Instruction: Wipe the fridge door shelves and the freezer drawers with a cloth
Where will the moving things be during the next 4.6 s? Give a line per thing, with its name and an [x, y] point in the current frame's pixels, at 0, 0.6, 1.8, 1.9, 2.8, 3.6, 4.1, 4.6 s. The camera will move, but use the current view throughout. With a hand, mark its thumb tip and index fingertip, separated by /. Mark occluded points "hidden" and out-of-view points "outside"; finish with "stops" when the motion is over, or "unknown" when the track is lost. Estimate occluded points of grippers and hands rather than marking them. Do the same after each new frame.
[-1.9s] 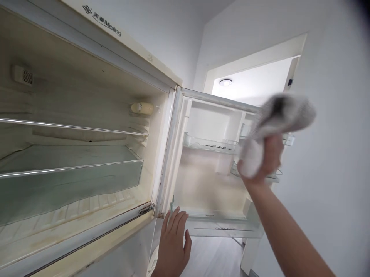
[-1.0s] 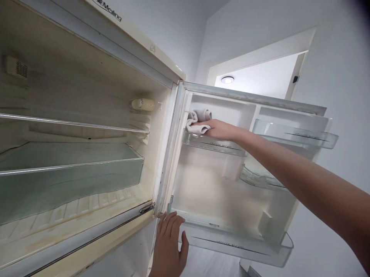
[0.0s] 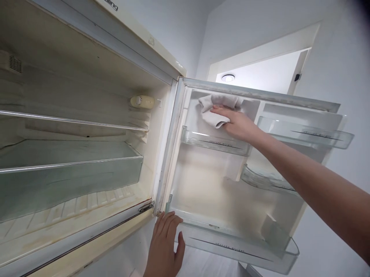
white cleaning cloth: [219, 109] [220, 128] [218, 132] [218, 132] [224, 130] [215, 135] [302, 131] hidden
fridge door with clear shelves: [240, 169] [239, 168] [238, 166] [237, 165] [232, 160] [229, 160] stops
left hand: [177, 233]/[184, 223] [178, 234]/[184, 222] [186, 233]/[186, 219] stops
right hand: [221, 124]/[208, 112] [228, 134]/[217, 135] [219, 132]/[222, 138] [218, 131]/[221, 138] [228, 132]/[226, 140] [218, 134]/[222, 140] [310, 130]/[303, 119] unknown

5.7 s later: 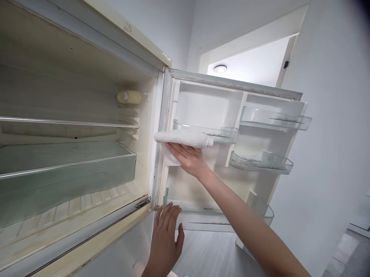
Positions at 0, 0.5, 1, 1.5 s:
white cleaning cloth: [183, 141] [208, 150] [221, 156] [189, 154]
right hand: [182, 154]/[165, 146] [205, 162]/[197, 148] [215, 163]/[228, 149] [183, 158]/[187, 145]

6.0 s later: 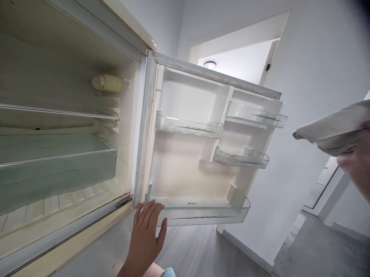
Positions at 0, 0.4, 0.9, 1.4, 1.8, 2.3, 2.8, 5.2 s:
white cleaning cloth: hidden [294, 115] [245, 116] [249, 117] [266, 125] [274, 135] [236, 133] [225, 144]
fridge door with clear shelves: [203, 143] [204, 145] [204, 145] [204, 144] [205, 144] [205, 144] [203, 141] [200, 136]

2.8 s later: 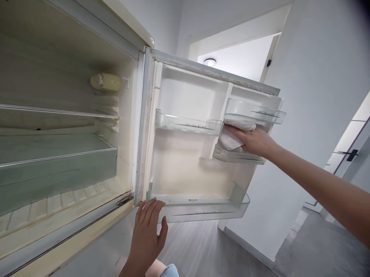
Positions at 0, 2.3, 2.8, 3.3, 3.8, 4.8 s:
white cleaning cloth: [236, 131] [224, 141] [227, 136] [228, 140] [231, 143] [235, 142]
left hand: [161, 218]/[164, 206] [165, 216]/[168, 203] [165, 216]/[168, 203] [162, 218]/[167, 204] [163, 217]/[167, 203] [176, 211]/[180, 199]
right hand: [243, 141]/[226, 127] [222, 146]/[226, 145] [223, 140]/[225, 143] [229, 144]/[233, 146] [239, 143]/[240, 148] [241, 143]/[240, 147]

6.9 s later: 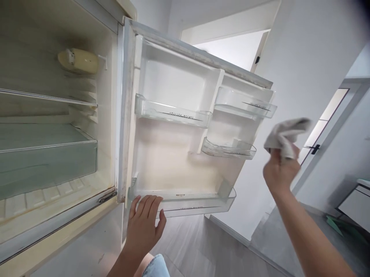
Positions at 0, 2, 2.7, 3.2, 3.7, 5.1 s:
white cleaning cloth: [286, 135] [267, 139] [245, 143] [224, 148] [214, 156] [235, 166]
right hand: [271, 150]/[272, 138] [277, 144]/[269, 137] unknown

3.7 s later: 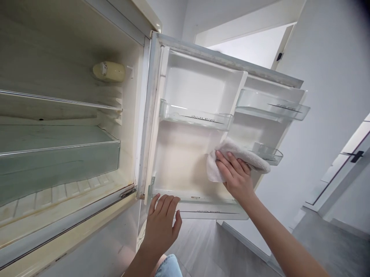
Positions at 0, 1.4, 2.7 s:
white cleaning cloth: [234, 159] [257, 171] [234, 169]
right hand: [223, 169]/[213, 164] [248, 161]/[245, 157] [224, 158]/[230, 152]

